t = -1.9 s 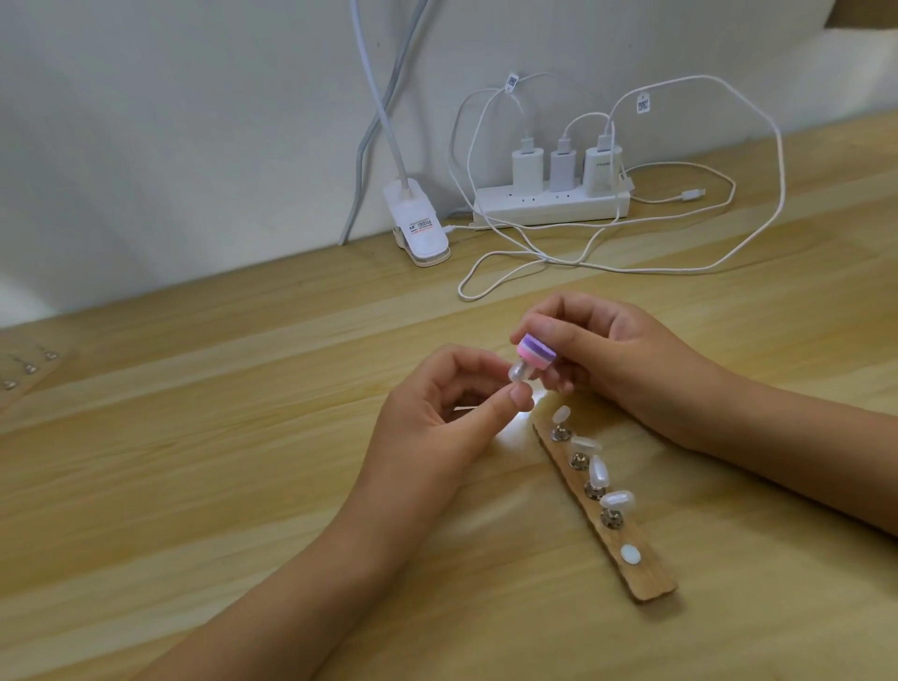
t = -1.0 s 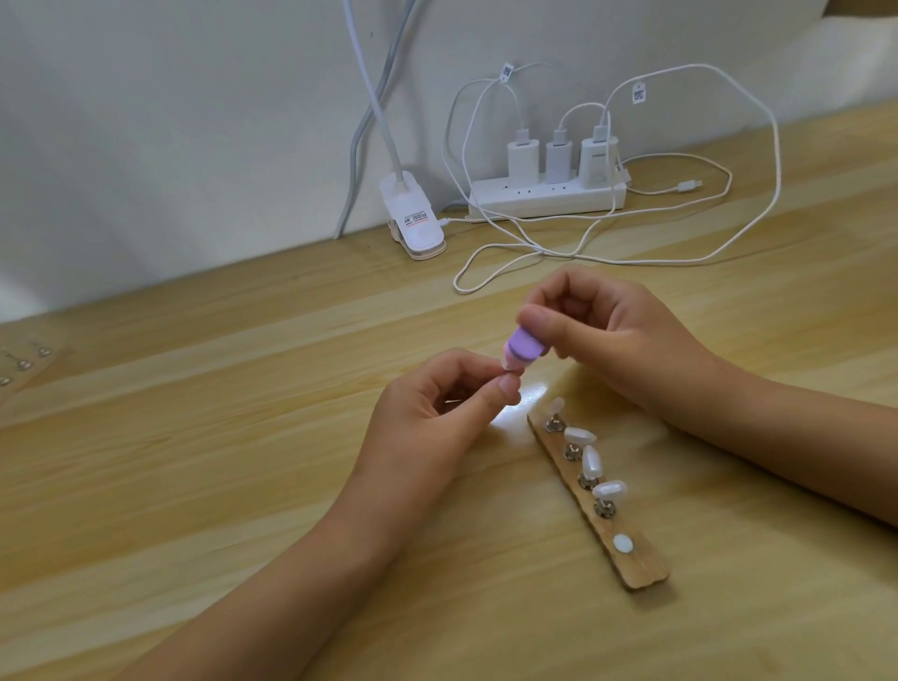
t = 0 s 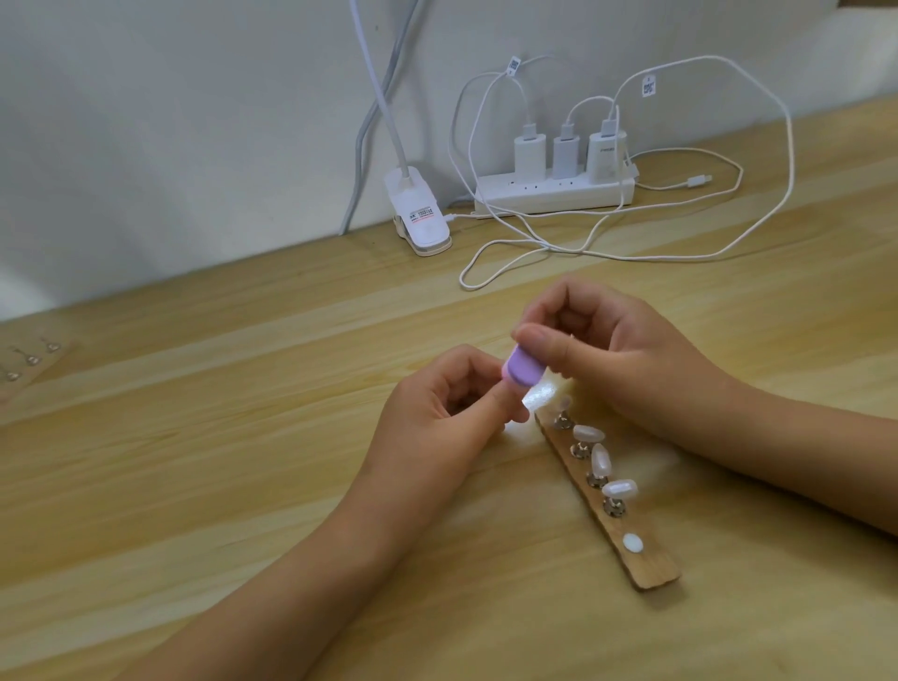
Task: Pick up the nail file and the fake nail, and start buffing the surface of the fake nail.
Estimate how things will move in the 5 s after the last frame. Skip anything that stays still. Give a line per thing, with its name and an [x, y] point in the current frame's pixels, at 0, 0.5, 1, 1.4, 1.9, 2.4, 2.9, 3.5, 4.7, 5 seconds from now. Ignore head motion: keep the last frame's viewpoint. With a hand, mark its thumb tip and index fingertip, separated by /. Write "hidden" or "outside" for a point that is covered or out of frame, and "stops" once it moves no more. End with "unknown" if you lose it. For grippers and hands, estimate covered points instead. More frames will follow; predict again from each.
pink and purple nail buffer: [525, 366] [530, 350] [538, 321] [534, 294] [524, 295] [511, 339] [525, 316] [518, 322] [512, 343] [511, 343]
white fake nail on metal holder: [512, 383] [511, 360] [510, 352] [506, 344] [495, 335] [497, 339] [512, 350] [496, 346] stops
left hand: [533, 378]/[530, 393] [521, 370]/[519, 387] [520, 372]/[525, 381] [514, 362]/[525, 347] [503, 352]/[512, 342] [505, 360]/[498, 360] [512, 366]/[512, 367] [498, 362]/[500, 367] stops
right hand: [510, 336]/[522, 337] [519, 325]/[528, 322] [540, 289]/[528, 286] [545, 309]/[520, 283] [540, 315]/[512, 291] [521, 337]/[498, 300] [525, 331]/[511, 289] [527, 338]/[507, 295] [523, 349]/[492, 314] [524, 351]/[492, 318]

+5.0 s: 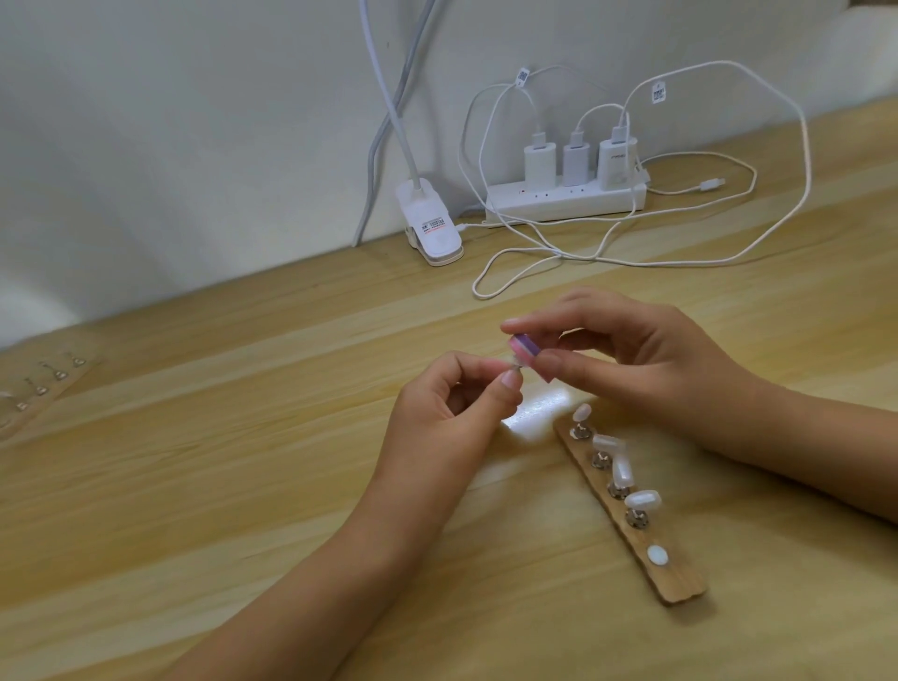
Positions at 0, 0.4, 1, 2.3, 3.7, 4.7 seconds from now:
pink and purple nail buffer: [528, 352] [523, 351] [550, 355] [528, 348] [535, 349] [538, 355]
left hand: [516, 375]/[519, 376] [515, 374]/[521, 377] [537, 375]/[532, 375] [510, 370]/[521, 374] [520, 377]/[528, 379] [524, 377]/[530, 383]
right hand: [541, 361]/[508, 329] [537, 365]/[504, 333] [554, 337]/[522, 329] [535, 366]/[508, 325] stops

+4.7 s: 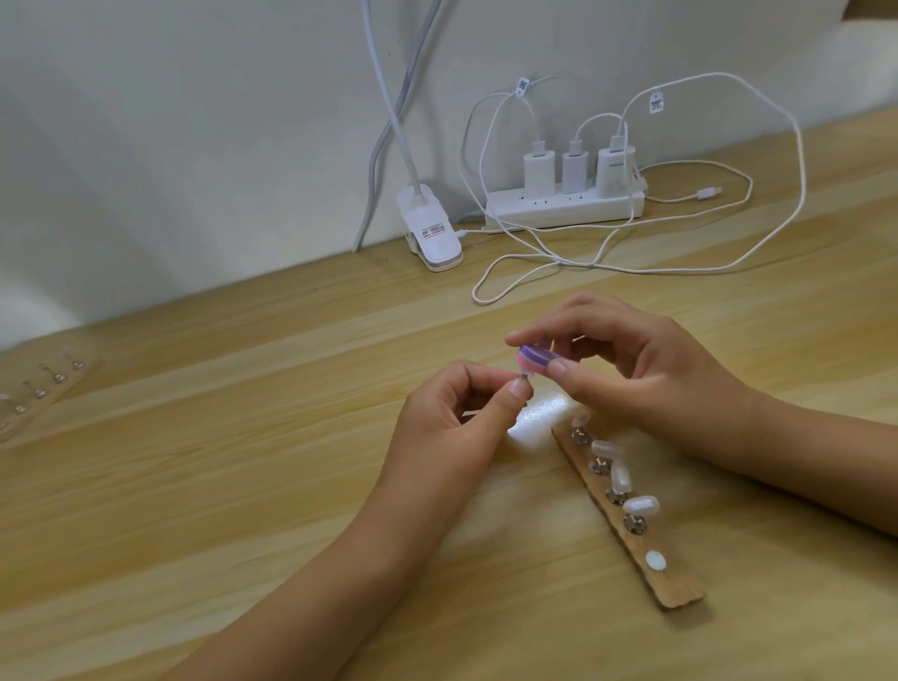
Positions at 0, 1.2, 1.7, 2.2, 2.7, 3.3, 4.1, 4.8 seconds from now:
pink and purple nail buffer: [537, 361] [543, 366] [537, 386] [552, 360] [550, 363] [551, 352] [532, 355] [527, 360]
right hand: [540, 372]/[510, 346] [546, 375]/[534, 338] [537, 393]/[528, 349] [541, 372]/[509, 348] [536, 376]/[504, 346] [543, 362]/[510, 333] [533, 370]/[510, 338] [533, 374]/[503, 342]

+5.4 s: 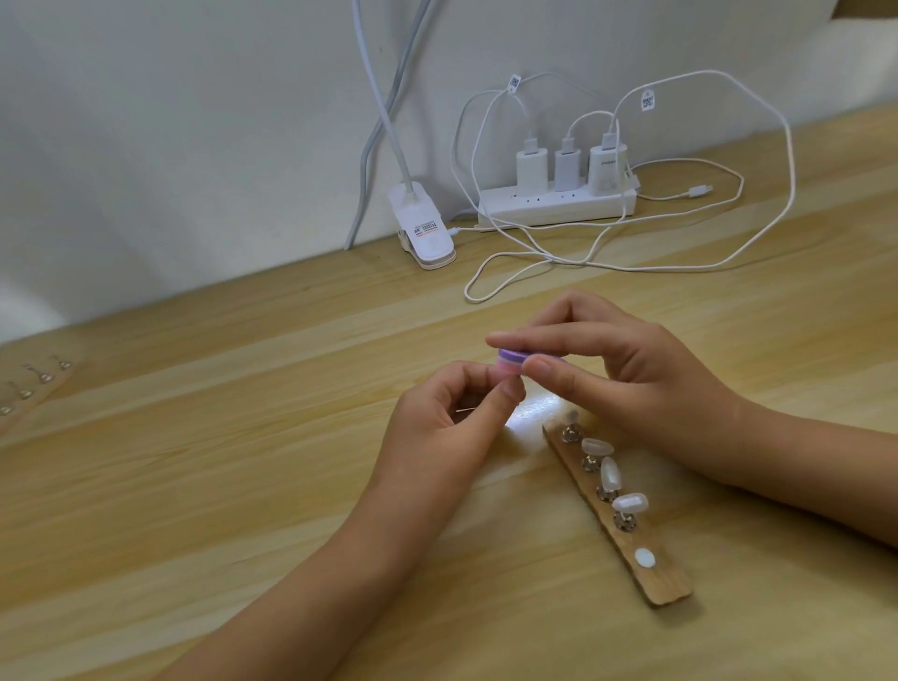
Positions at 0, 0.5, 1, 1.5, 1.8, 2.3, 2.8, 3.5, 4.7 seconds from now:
pink and purple nail buffer: [515, 361] [524, 360] [517, 354] [515, 355] [514, 352] [523, 346] [524, 354] [515, 360] [534, 333]
white fake nail on metal holder: [511, 372] [510, 372] [507, 365] [508, 367] [507, 366] [512, 366] [513, 369] [508, 373] [502, 350]
left hand: [519, 380]/[528, 387] [515, 382]/[525, 381] [511, 378]/[515, 381] [511, 379]/[516, 386] [509, 378]/[516, 385] [512, 381]/[515, 384] [514, 382]/[517, 387] [514, 379]/[513, 388] [503, 367]/[518, 360]
right hand: [523, 367]/[490, 339] [518, 378]/[490, 337] [528, 373]/[495, 331] [522, 371]/[497, 333] [523, 370]/[499, 331] [522, 368]/[517, 329] [527, 366]/[516, 329] [516, 378]/[504, 333] [542, 344]/[514, 306]

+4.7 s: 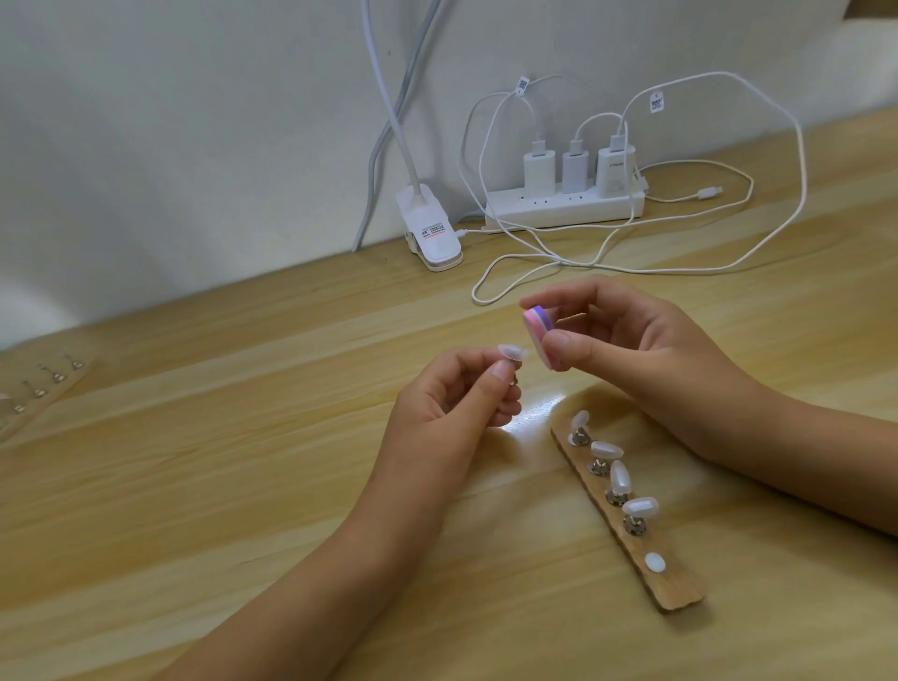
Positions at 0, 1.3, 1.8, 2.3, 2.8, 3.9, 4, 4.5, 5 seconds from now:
pink and purple nail buffer: [543, 336] [528, 351] [527, 354] [532, 349] [530, 352] stops
white fake nail on metal holder: [511, 352] [509, 359] [519, 363] [517, 359] [513, 359] [523, 369] [514, 362] stops
left hand: [512, 369]/[528, 362] [515, 375]/[522, 377] [518, 378]/[530, 377] [513, 377]/[527, 378] [519, 378]/[524, 383] [529, 381]/[526, 391] [522, 378]/[521, 387] [521, 375]/[517, 384] [517, 378]/[510, 385]
right hand: [551, 346]/[523, 309] [534, 362]/[505, 328] [543, 362]/[508, 327] [547, 361]/[514, 316] [532, 368]/[510, 332] [542, 366]/[506, 332] [539, 369]/[505, 333] [540, 369]/[507, 332] [525, 373]/[515, 333]

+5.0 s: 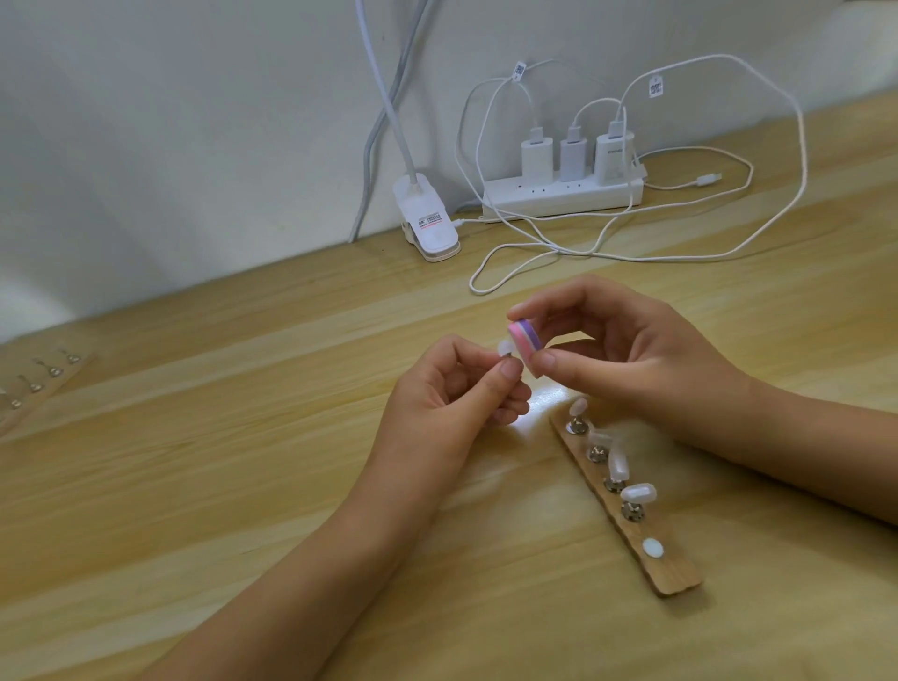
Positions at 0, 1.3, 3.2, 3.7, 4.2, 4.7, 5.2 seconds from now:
pink and purple nail buffer: [528, 345] [546, 338] hidden hidden hidden [532, 347] [536, 351]
white fake nail on metal holder: [507, 348] [518, 357] hidden hidden hidden [512, 361] [517, 363]

